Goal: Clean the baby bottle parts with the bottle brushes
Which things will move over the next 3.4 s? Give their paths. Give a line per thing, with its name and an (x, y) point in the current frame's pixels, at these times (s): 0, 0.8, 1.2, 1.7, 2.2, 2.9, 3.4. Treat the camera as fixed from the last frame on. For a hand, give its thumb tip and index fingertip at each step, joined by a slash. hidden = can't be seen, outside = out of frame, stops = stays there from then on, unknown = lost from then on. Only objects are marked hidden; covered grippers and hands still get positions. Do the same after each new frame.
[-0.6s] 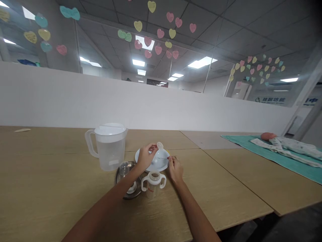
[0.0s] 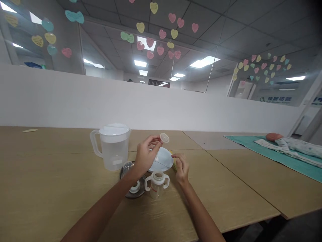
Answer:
bottle straw with white disc and weighted ball: (163, 140) (168, 151) (162, 158) (161, 170) (158, 179) stops
bottle nipple with white collar: (135, 187) (135, 187) (135, 187) (135, 187) (135, 187) (133, 188) (130, 178)
left hand: (162, 143)/(162, 139) (168, 152)/(170, 151) (164, 160)/(167, 151) (161, 173)/(165, 169) (155, 179)/(158, 164) (138, 191)/(137, 183) (128, 178)/(137, 167)
right hand: (178, 162)/(173, 159) (158, 176)/(157, 170) (161, 171)/(159, 170) (164, 173)/(163, 168) (165, 174)/(163, 170) (165, 171)/(162, 171) (167, 169)/(162, 170)

